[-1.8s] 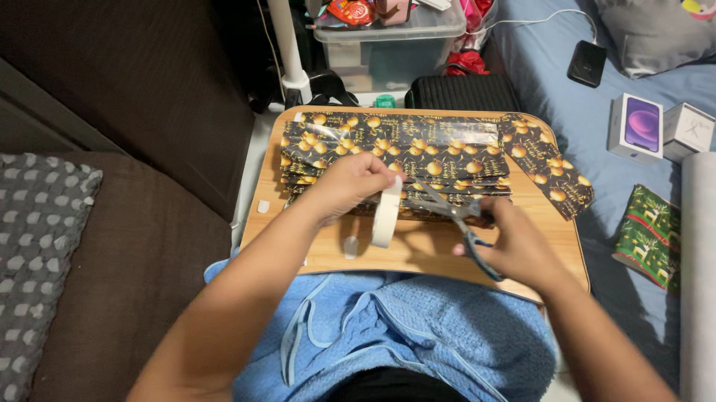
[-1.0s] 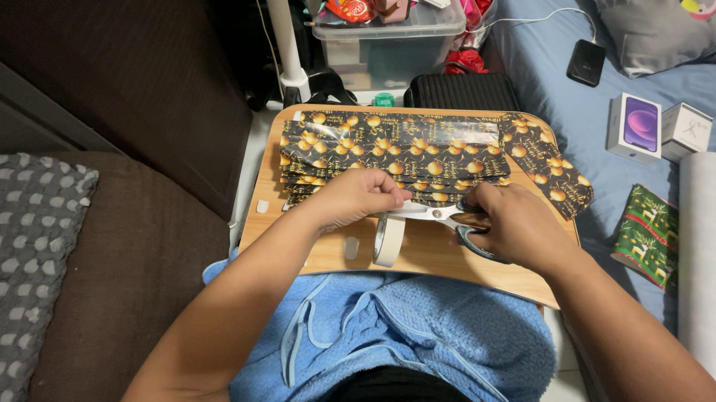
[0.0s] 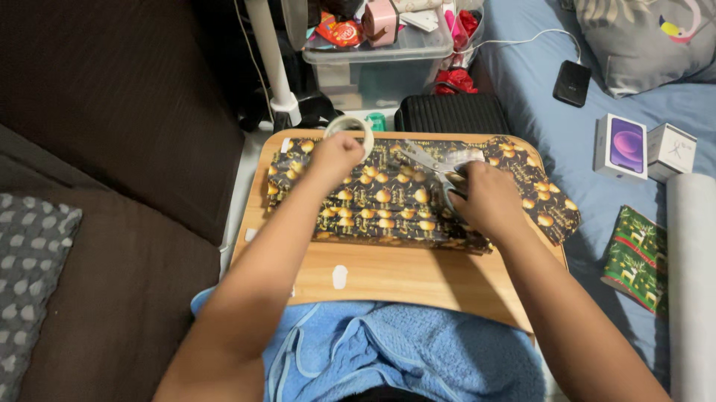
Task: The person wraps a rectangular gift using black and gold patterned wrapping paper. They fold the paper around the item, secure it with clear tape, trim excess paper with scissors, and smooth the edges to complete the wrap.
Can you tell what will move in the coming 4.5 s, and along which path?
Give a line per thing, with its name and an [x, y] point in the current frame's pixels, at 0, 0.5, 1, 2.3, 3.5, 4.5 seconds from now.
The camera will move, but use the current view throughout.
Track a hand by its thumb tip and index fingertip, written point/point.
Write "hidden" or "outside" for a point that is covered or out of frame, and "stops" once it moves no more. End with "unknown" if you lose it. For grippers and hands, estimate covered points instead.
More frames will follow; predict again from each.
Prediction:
dark-handled scissors: [445, 172] [437, 160] [444, 157] stops
roll of tape: [349, 137] [355, 152] [350, 150] [350, 150] [350, 150] [402, 146]
small piece of tape: [399, 202] [397, 199] [396, 196] [385, 151] [374, 148] [429, 139]
left hand: [361, 153]/[359, 154] [367, 162]/[360, 160] [392, 200]/[383, 190] [345, 174]/[351, 165] [345, 175]/[350, 166] [406, 180]/[405, 167]
right hand: [450, 195]/[469, 175] [454, 173]/[459, 153] [411, 194]/[405, 199] [385, 151]/[395, 156] [396, 153]/[404, 144] [433, 170]/[426, 162]

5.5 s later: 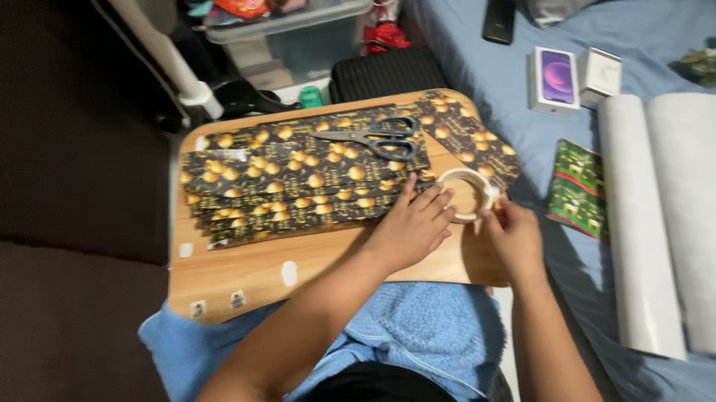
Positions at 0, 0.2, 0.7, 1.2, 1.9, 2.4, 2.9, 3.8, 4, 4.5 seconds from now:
black and gold wrapping paper sheet: [305, 179] [305, 179] [313, 175] [314, 169] [312, 166] [314, 171] stops
dark-handled scissors: [373, 137] [373, 137] [373, 137] [373, 137] [373, 137] [376, 127] [448, 125] [462, 142] stops
left hand: [447, 235]/[450, 209] [368, 208]/[375, 195] [316, 215]/[307, 193] [329, 213]/[314, 185] [341, 212]/[322, 178] [339, 209]/[325, 181] [340, 210]/[324, 180] [342, 210]/[326, 178] [345, 207]/[330, 177] [345, 209]/[331, 186]
right hand: [486, 210]/[498, 202] [463, 205]/[471, 190] [326, 207]/[323, 184] [336, 205]/[338, 186] [362, 174]/[356, 157] [393, 134]/[401, 126] [454, 137]/[460, 122] [384, 142]/[374, 125] [331, 142]/[327, 124] [333, 153]/[336, 146]

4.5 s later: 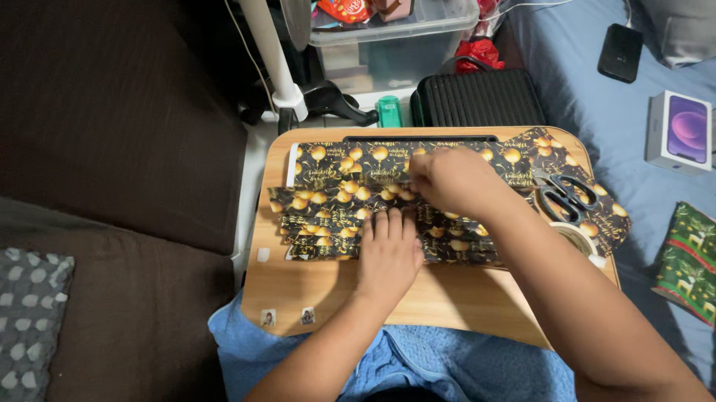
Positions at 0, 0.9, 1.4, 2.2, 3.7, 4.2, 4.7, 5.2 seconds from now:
black and gold wrapping paper sheet: [401, 201] [405, 200] [410, 202] [415, 204] [410, 207] [406, 200] stops
left hand: [416, 243]/[404, 216] [396, 247]/[381, 221] [367, 252]/[361, 228] [336, 244]/[323, 218] [403, 247]/[384, 200] [374, 243]/[374, 213] stops
right hand: [417, 186]/[420, 179] [412, 249]/[407, 210] [407, 237]/[403, 210] [412, 233]/[404, 210] [407, 251]/[400, 213] [458, 257]/[442, 220] [460, 252]/[441, 215] [454, 253]/[441, 215]

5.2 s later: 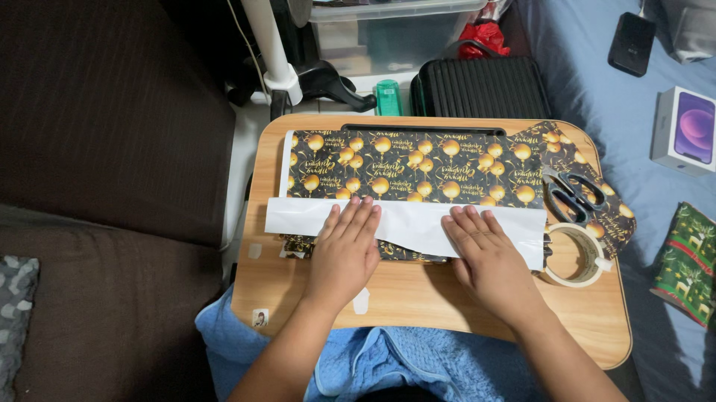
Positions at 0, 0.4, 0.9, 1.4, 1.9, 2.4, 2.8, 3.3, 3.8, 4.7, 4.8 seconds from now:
left hand: [372, 240]/[376, 207] [372, 239]/[376, 207] [372, 240]/[376, 207] [372, 241]/[375, 208] [371, 241]/[375, 208] [371, 239]/[375, 207] [371, 240]/[375, 207] [370, 240]/[376, 208] [418, 250]/[393, 204] [388, 239]/[362, 202] [394, 239]/[374, 204]
right hand: [459, 258]/[448, 217] [458, 259]/[448, 217] [459, 259]/[448, 218] [459, 259]/[447, 223] [460, 258]/[448, 222] [460, 259]/[448, 221] [459, 258]/[447, 222] [460, 258]/[448, 221] [436, 261]/[447, 222] [452, 236]/[458, 205] [439, 235]/[448, 208]

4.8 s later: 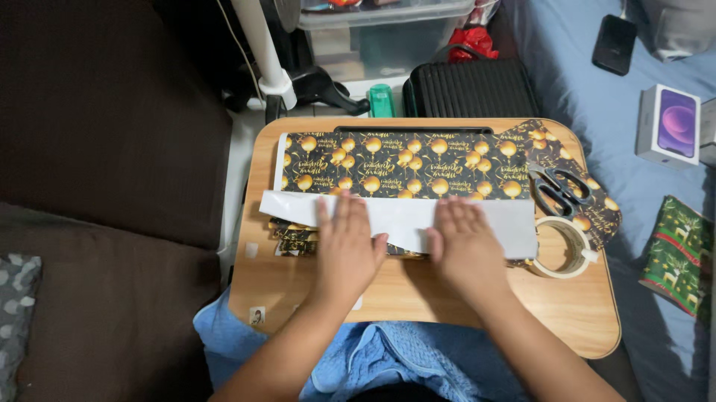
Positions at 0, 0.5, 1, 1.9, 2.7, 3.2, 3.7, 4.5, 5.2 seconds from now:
black and gold wrapping paper sheet: [401, 194] [400, 192] [399, 199] [413, 205] stops
left hand: [386, 236]/[366, 202] [379, 235]/[366, 199] [394, 239]/[381, 201] [289, 212]/[284, 192] [280, 213]/[285, 202] [274, 209]/[277, 200] [292, 193]/[295, 206] [283, 209]/[293, 202] [240, 204]/[255, 198]
right hand: [430, 229]/[438, 203] [474, 227]/[477, 197] [415, 231]/[416, 205] [339, 235]/[330, 201] [334, 237]/[323, 200] [316, 236]/[302, 202] [308, 236]/[292, 200] [315, 225]/[305, 190] [318, 224]/[308, 189]

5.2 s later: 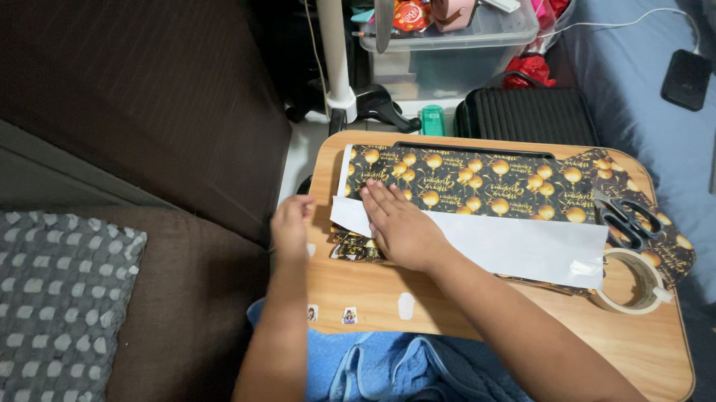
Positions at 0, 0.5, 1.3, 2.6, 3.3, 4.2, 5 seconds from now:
black and gold wrapping paper sheet: [468, 214] [469, 216] [447, 210] [442, 202] [451, 201] [461, 209] [461, 203]
small piece of tape: [663, 295] [663, 295] [663, 295] [663, 295] [657, 280] [669, 260] [457, 204]
left hand: [298, 201]/[311, 196] [344, 198]/[341, 207] [328, 205]/[326, 204] [510, 245]/[509, 205] [540, 262]/[545, 222] [596, 289]/[601, 242] [452, 244]/[436, 205]
right hand: [375, 224]/[368, 190] [372, 229]/[371, 193] [527, 237]/[541, 201] [513, 240]/[519, 204] [663, 278]/[666, 273] [677, 252]/[682, 253] [468, 201]/[467, 201]

